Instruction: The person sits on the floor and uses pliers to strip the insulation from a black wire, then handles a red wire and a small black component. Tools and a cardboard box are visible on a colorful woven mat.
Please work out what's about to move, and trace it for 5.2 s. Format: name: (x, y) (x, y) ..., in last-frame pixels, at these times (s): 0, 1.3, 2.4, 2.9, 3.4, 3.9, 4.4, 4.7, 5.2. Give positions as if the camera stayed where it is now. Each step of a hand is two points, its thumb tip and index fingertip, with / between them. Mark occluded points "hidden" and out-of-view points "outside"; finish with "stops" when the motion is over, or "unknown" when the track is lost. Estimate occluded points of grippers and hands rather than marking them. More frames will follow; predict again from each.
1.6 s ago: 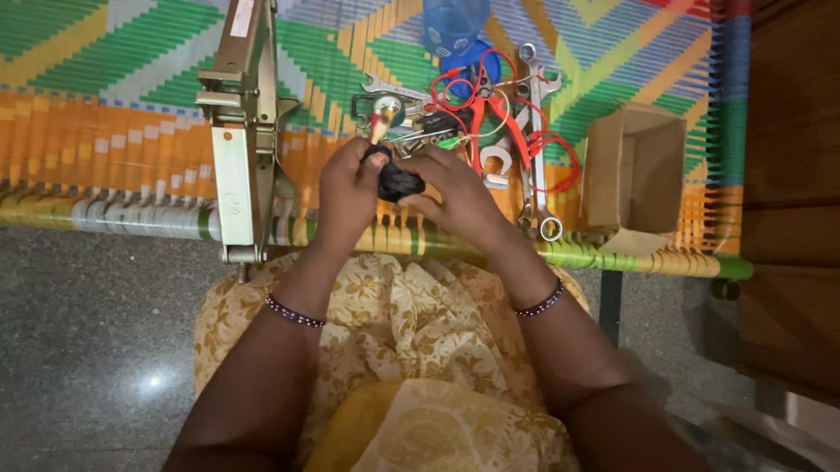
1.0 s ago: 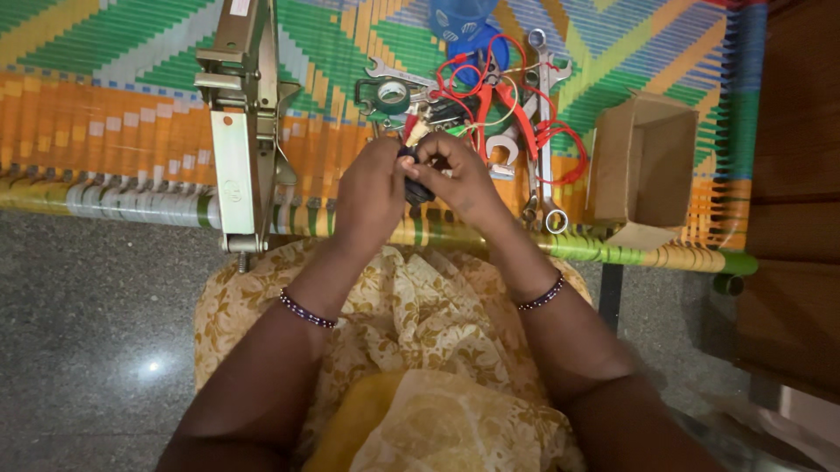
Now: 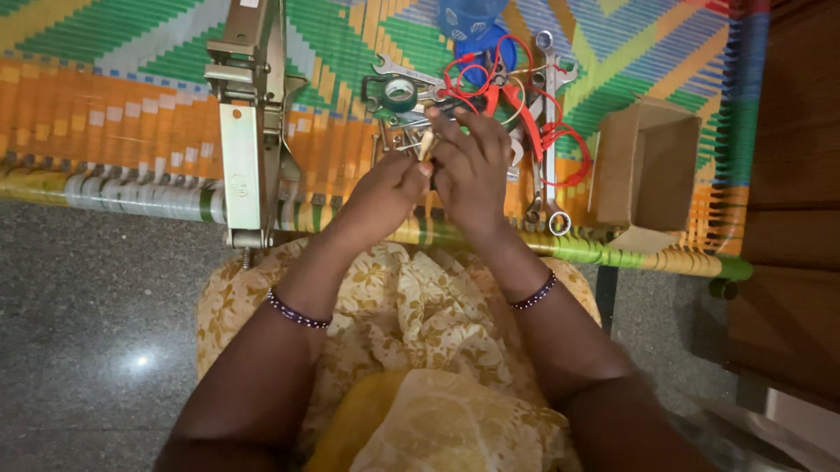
coiled black RCA cable with colored plugs: (428, 164) (425, 187) (413, 183) (416, 168) (434, 165) (421, 164) (451, 167) (459, 168) (465, 177)
left hand: (424, 168)/(420, 189) (413, 171)/(417, 147) (399, 161)/(408, 138) (387, 145)/(395, 132) (433, 178)/(434, 149) (410, 161)/(418, 145) (457, 191)/(446, 152) (449, 205)/(446, 186) (452, 216)/(458, 196)
right hand: (434, 156)/(437, 147) (438, 164)/(427, 148) (423, 160)/(425, 149) (450, 149)/(426, 143) (462, 139)/(442, 144) (437, 168)/(445, 162) (470, 140)/(470, 143) (494, 119)/(494, 124) (494, 115)/(501, 127)

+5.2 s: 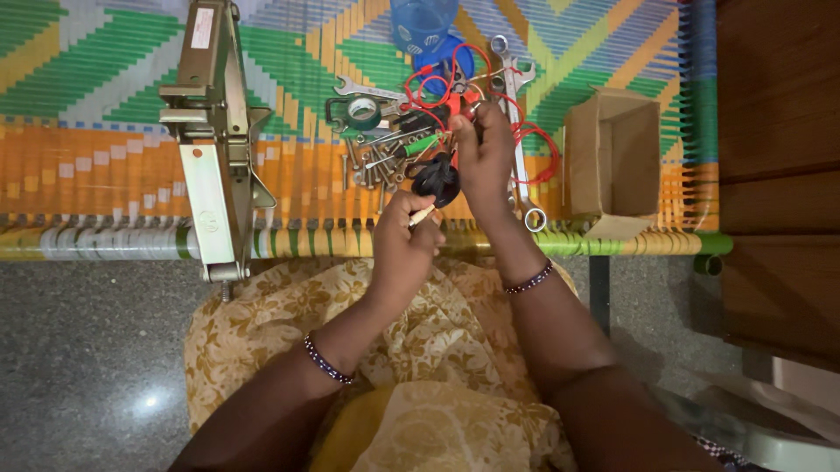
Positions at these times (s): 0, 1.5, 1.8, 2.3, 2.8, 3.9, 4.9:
coiled black RCA cable with colored plugs: (437, 181) (406, 183) (402, 177) (403, 180) (414, 177) (431, 171) (411, 179)
left hand: (429, 222)/(432, 201) (405, 177)/(394, 150) (401, 173)/(384, 146) (406, 198)/(403, 156) (429, 201)/(428, 174) (426, 213)/(421, 208) (413, 200)/(396, 149)
right hand: (457, 116)/(466, 127) (441, 140)/(434, 129) (427, 161)/(416, 165) (406, 158)/(403, 156) (418, 146)/(414, 152) (435, 125)/(431, 132) (422, 140)/(415, 141)

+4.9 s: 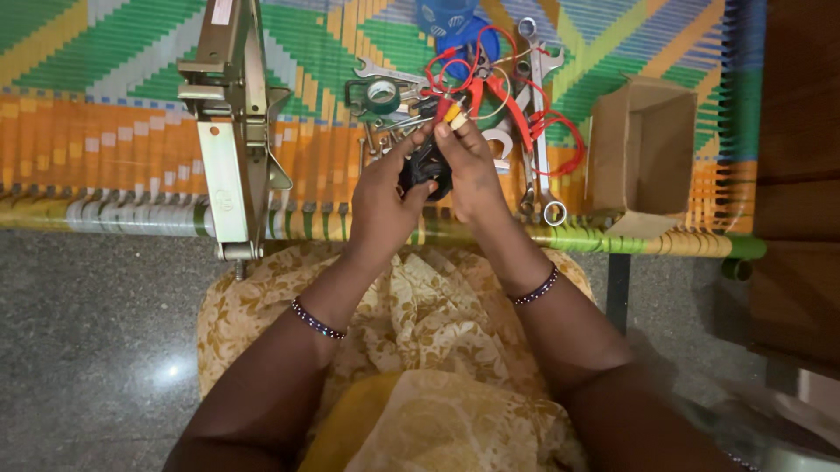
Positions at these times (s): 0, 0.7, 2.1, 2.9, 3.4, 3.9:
coiled black RCA cable with colored plugs: (428, 167) (437, 173) (441, 183) (449, 164) (455, 164) (449, 158)
left hand: (429, 188)/(415, 135) (437, 183)/(422, 153) (442, 186)/(425, 163) (446, 186)/(433, 167) (452, 197)/(442, 158) (444, 188)/(439, 166)
right hand: (441, 127)/(434, 128) (446, 124)/(441, 124) (438, 129)/(435, 123) (476, 134)/(451, 147) (481, 119)/(463, 135) (478, 118)/(455, 134)

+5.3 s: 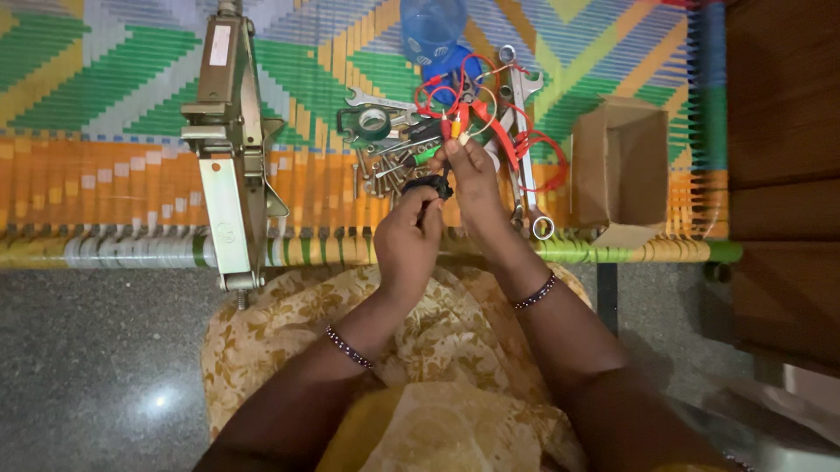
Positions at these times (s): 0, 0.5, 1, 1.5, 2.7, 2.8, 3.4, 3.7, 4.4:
coiled black RCA cable with colored plugs: (432, 185) (427, 187) (436, 185) (404, 174) (418, 185) (421, 186) (389, 162) (395, 174) (397, 183)
left hand: (436, 203)/(433, 195) (436, 205)/(434, 196) (419, 211)/(411, 208) (376, 182)/(394, 182) (414, 213)/(423, 191) (414, 212)/(419, 192) (395, 185)/(398, 173) (400, 190)/(395, 183) (401, 187)/(381, 189)
right hand: (450, 144)/(441, 157) (446, 141)/(439, 151) (453, 145)/(446, 150) (430, 191)/(426, 177) (416, 190)/(426, 172) (411, 191)/(422, 161) (408, 193)/(404, 168) (410, 194)/(417, 184) (405, 196)/(409, 186)

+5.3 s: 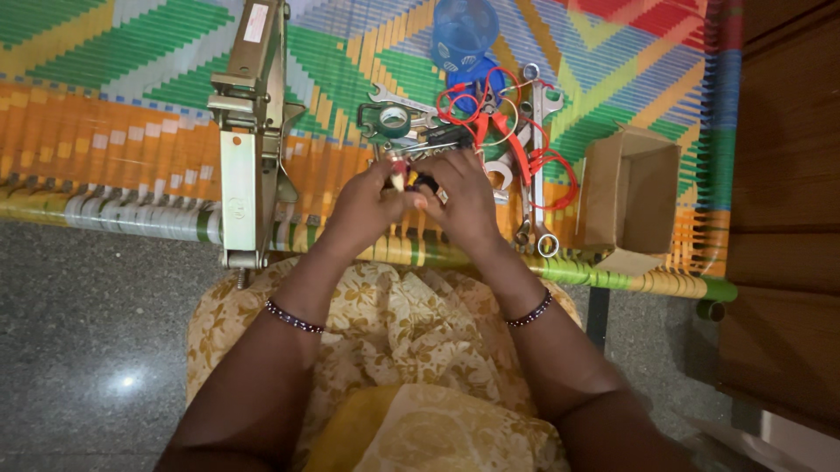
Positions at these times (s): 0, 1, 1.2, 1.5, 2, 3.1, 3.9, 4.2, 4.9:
coiled black RCA cable with colored plugs: (411, 178) (412, 185) (408, 187) (408, 181) (406, 182) (407, 176) (409, 184) (413, 196) (411, 202)
left hand: (420, 199)/(401, 171) (414, 189)/(408, 173) (409, 185)/(400, 168) (404, 188)/(400, 166) (409, 189)/(402, 174) (413, 184)/(405, 171) (409, 191)/(405, 169) (407, 187)/(407, 172) (407, 197)/(405, 184)
right hand: (420, 189)/(418, 165) (423, 183)/(421, 169) (419, 184)/(419, 171) (417, 183)/(423, 178) (419, 179)/(424, 171) (419, 183)/(424, 165) (423, 184)/(424, 172) (425, 186)/(428, 181) (424, 187)/(420, 174)

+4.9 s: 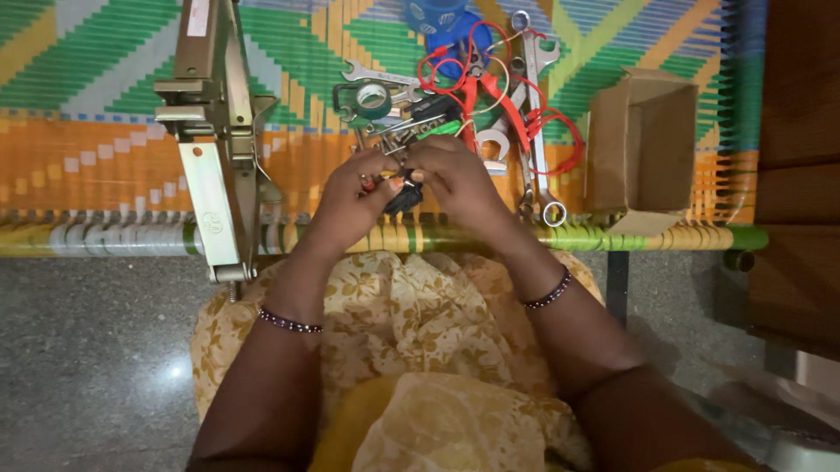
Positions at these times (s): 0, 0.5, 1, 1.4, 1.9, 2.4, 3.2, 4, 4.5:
coiled black RCA cable with colored plugs: (402, 191) (398, 173) (390, 164) (411, 160) (428, 167) (423, 169) (420, 162) (436, 171) (440, 181)
left hand: (398, 186)/(394, 172) (391, 173)/(386, 153) (394, 165)/(374, 150) (403, 169)/(398, 147) (413, 171)/(408, 169) (409, 173)/(410, 166) (433, 205)/(424, 160) (425, 177)/(429, 185) (420, 185)/(425, 186)
right hand: (413, 173)/(407, 161) (408, 156)/(412, 148) (405, 159)/(411, 156) (423, 141)/(428, 138) (451, 123)/(452, 125) (442, 125)/(442, 122) (428, 134)/(430, 126) (447, 128)/(443, 137) (441, 127)/(437, 135)

